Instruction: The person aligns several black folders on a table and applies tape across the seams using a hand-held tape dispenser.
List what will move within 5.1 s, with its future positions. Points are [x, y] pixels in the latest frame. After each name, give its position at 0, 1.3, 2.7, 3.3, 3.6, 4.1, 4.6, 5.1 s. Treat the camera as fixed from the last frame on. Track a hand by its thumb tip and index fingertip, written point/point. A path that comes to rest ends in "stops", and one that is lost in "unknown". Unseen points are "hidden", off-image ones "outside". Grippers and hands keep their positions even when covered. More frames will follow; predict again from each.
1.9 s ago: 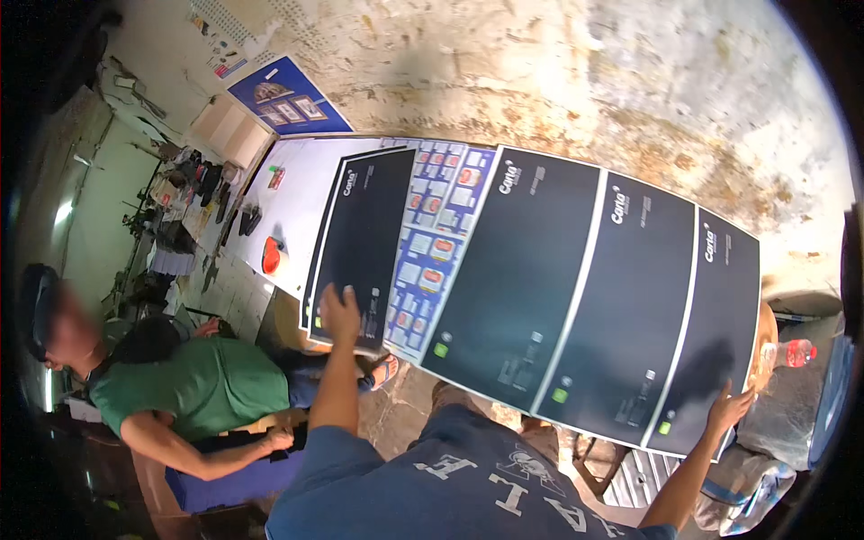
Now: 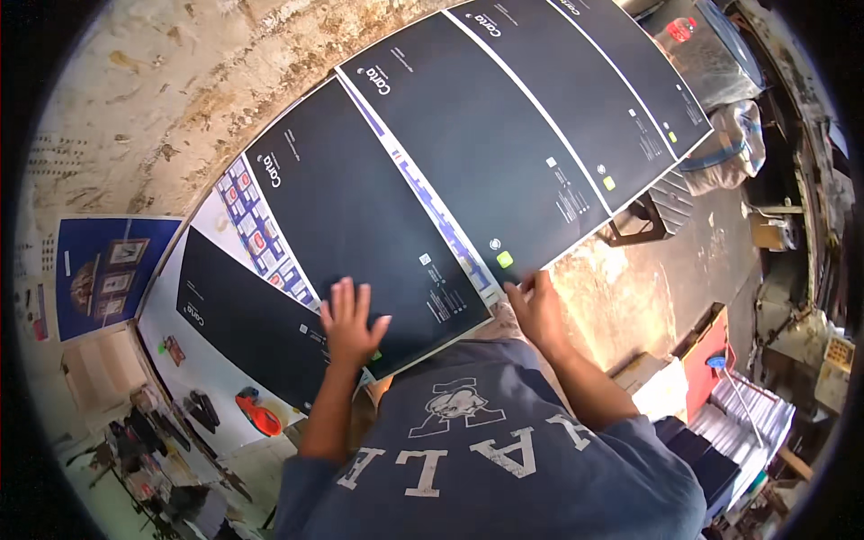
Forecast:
black Carta folder sheet: [362, 229] [363, 227] [374, 230] [373, 228] [367, 223] [359, 212] [363, 224] [355, 222]
left hand: [374, 317]/[348, 290] [381, 296]/[370, 268] [383, 291]/[374, 262] [367, 284]/[371, 259] [389, 290]/[371, 259] [441, 255]/[420, 217] [463, 253]/[456, 208] [461, 253]/[456, 209]
right hand: [505, 286]/[518, 271] [463, 324]/[483, 297] [419, 391]/[402, 366] [401, 368]/[385, 343] [427, 358]/[422, 321] [487, 252]/[494, 215] [494, 275]/[522, 238] [477, 282]/[514, 244]

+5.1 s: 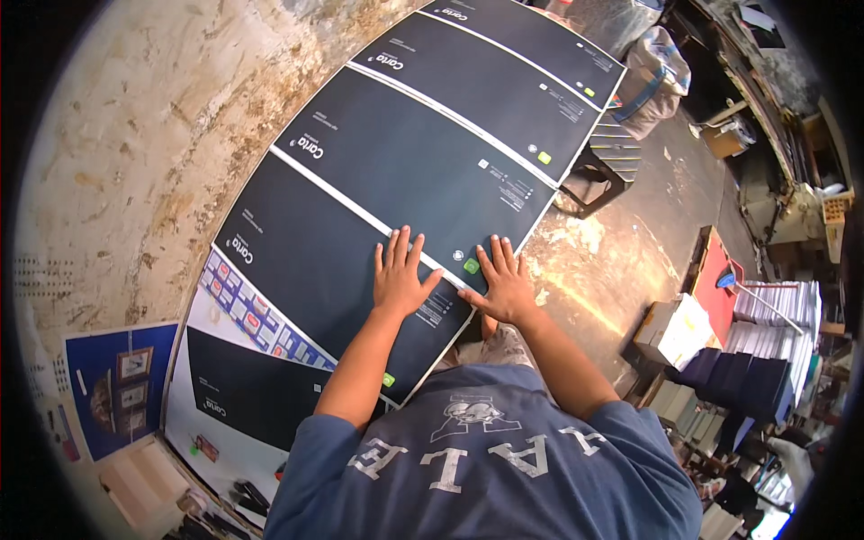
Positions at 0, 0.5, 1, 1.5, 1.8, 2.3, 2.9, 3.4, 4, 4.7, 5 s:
black Carta folder sheet: [335, 277] [329, 270] [334, 265] [337, 268] [337, 268] [336, 259] [340, 270] stops
black Carta folder sheet: [257, 389] [257, 389] [257, 389] [257, 389] [257, 389] [257, 389] [268, 409] [270, 401] [271, 389] [273, 377] [275, 375]
left hand: [438, 271]/[419, 234] [435, 271]/[416, 235] [437, 270]/[418, 234] [448, 280]/[428, 239] [480, 308]/[469, 268] [485, 303]/[476, 265] [335, 383]/[302, 389] [344, 396]/[312, 394] unknown
right hand: [461, 292]/[483, 246] [465, 285]/[481, 244] [500, 231]/[523, 198] [500, 229]/[524, 196] [499, 230]/[523, 196] [503, 228]/[527, 193] [468, 260]/[470, 213] [406, 325]/[399, 282] [406, 328]/[401, 282] [408, 322]/[405, 277] unknown

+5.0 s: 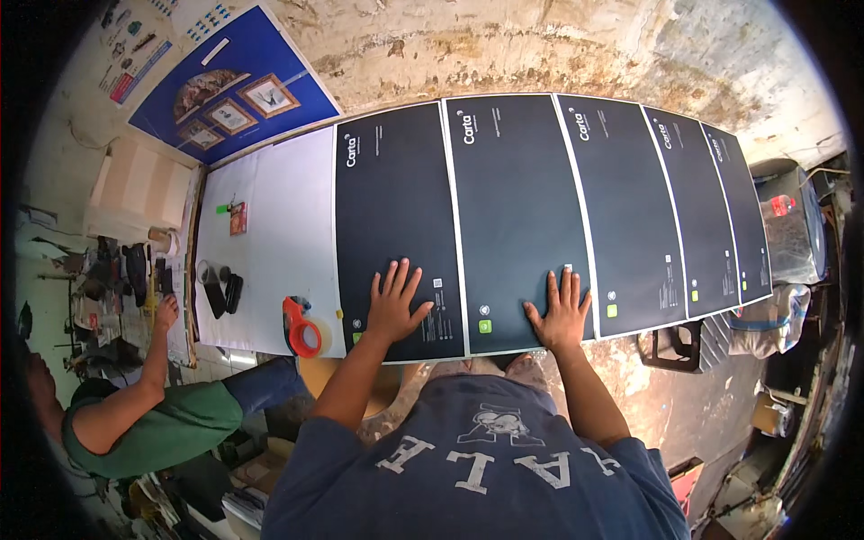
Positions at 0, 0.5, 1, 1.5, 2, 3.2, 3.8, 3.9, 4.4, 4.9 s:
black Carta folder sheet: [398, 232] [400, 234] [395, 237] [397, 238] [392, 237] [398, 211] stops
orange and blue tape dispenser: [302, 329] [302, 329] [302, 329] [302, 329] [302, 329] [302, 329] [289, 300] [395, 283] [710, 370] [771, 340]
left hand: [429, 305]/[417, 269] [425, 304]/[413, 267] [457, 361]/[456, 314] [460, 361]/[459, 316] [463, 361]/[462, 317] [259, 320]/[229, 314] [299, 296]/[292, 294] [373, 289]/[371, 278] [695, 379]/[696, 373] [741, 269]/[730, 304]

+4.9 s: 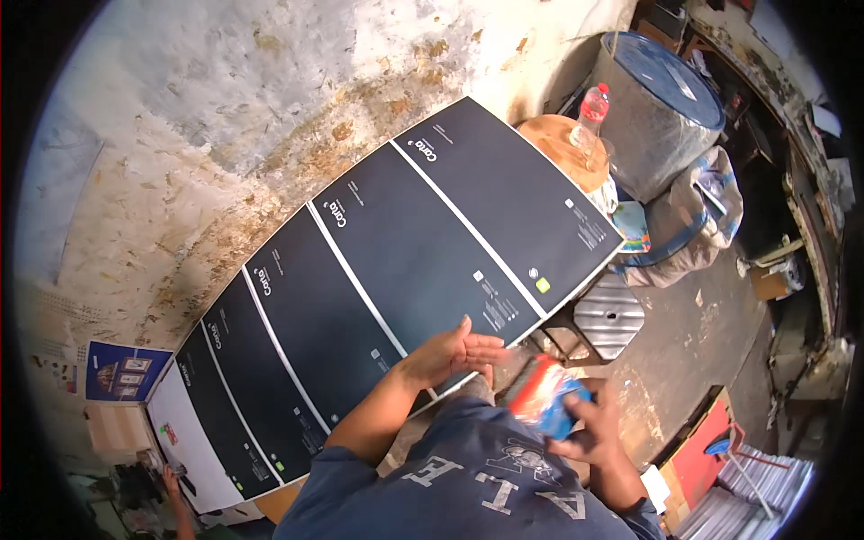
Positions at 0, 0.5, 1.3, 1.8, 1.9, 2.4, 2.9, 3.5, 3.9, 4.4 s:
orange and blue tape dispenser: [547, 396] [489, 328] [448, 210] [421, 176] [419, 173] [409, 163] [412, 162] [412, 166] [447, 202] [548, 328]
left hand: [463, 311]/[501, 344] [456, 298]/[466, 303] [415, 166]/[411, 172] [401, 148]/[398, 151] [399, 147]/[396, 149] [395, 144]/[393, 152] [396, 147]/[389, 138] [403, 153]/[404, 147] [410, 163]/[403, 145] [414, 160]/[397, 142]
right hand: [541, 436]/[557, 391] [505, 363]/[486, 317] [454, 237]/[454, 198] [427, 190]/[429, 166] [425, 187]/[426, 163] [415, 176]/[418, 156] [416, 176]/[418, 159] [414, 173]/[414, 158] [452, 215]/[451, 197] [542, 343]/[544, 311]

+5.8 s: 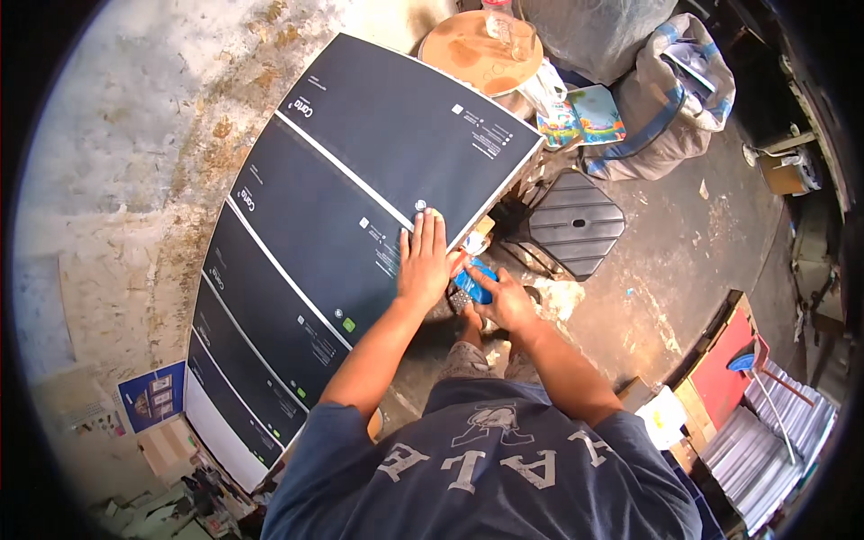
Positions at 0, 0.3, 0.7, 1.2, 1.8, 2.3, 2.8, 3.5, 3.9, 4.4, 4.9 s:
black Carta folder sheet: [274, 300] [274, 300] [274, 300] [274, 300] [274, 300] [274, 300] [282, 304] [287, 294] [285, 295] [297, 296] [298, 293]
orange and blue tape dispenser: [474, 279] [481, 285] [539, 306] [576, 311] [577, 328] [537, 225] [363, 203] stops
left hand: [458, 257]/[436, 217] [447, 253]/[438, 218] [458, 244]/[429, 208] [345, 128]/[319, 130] [300, 116]/[281, 111] [281, 366]/[264, 366] [355, 382]/[334, 353] [370, 363]/[366, 335] [371, 366]/[367, 336] [283, 259]/[267, 236] [260, 214]/[248, 199]
right hand: [477, 308]/[468, 268] [486, 306]/[485, 269] [545, 318]/[544, 286] [571, 316]/[580, 291] [575, 327]/[576, 311] [531, 258]/[551, 216] [366, 274]/[347, 253] [376, 347]/[390, 352] [379, 347]/[393, 353] [380, 348]/[394, 355] [385, 355]/[392, 362]

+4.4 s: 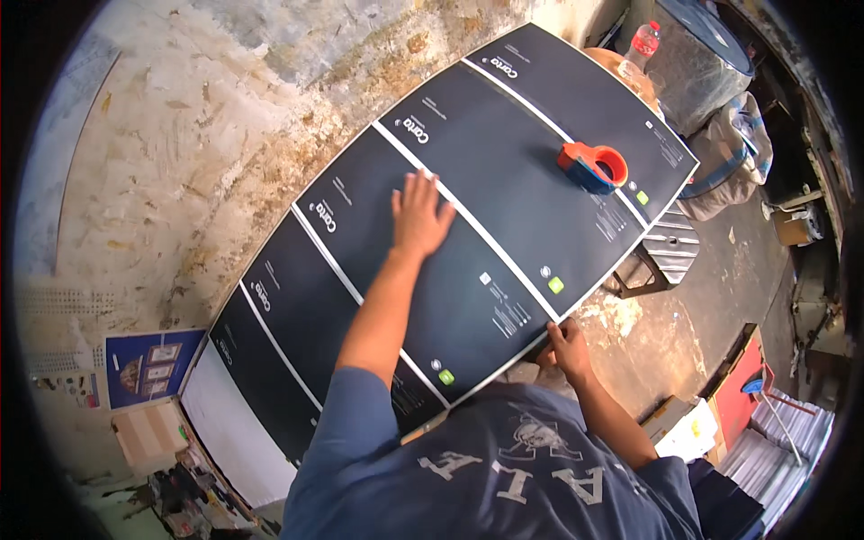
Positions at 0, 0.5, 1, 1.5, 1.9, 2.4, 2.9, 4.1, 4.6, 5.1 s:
left hand: [452, 206]/[432, 177] [403, 157]/[384, 138] [403, 158]/[381, 134] [407, 161]/[380, 133] stops
right hand: [549, 323]/[555, 334] [552, 331]/[555, 340] [547, 328]/[552, 342] [543, 330]/[549, 341] [547, 329]/[549, 341] [548, 331]/[552, 341] [550, 331]/[553, 341] [519, 336]/[543, 305] [526, 335]/[545, 306] [581, 238]/[597, 201]

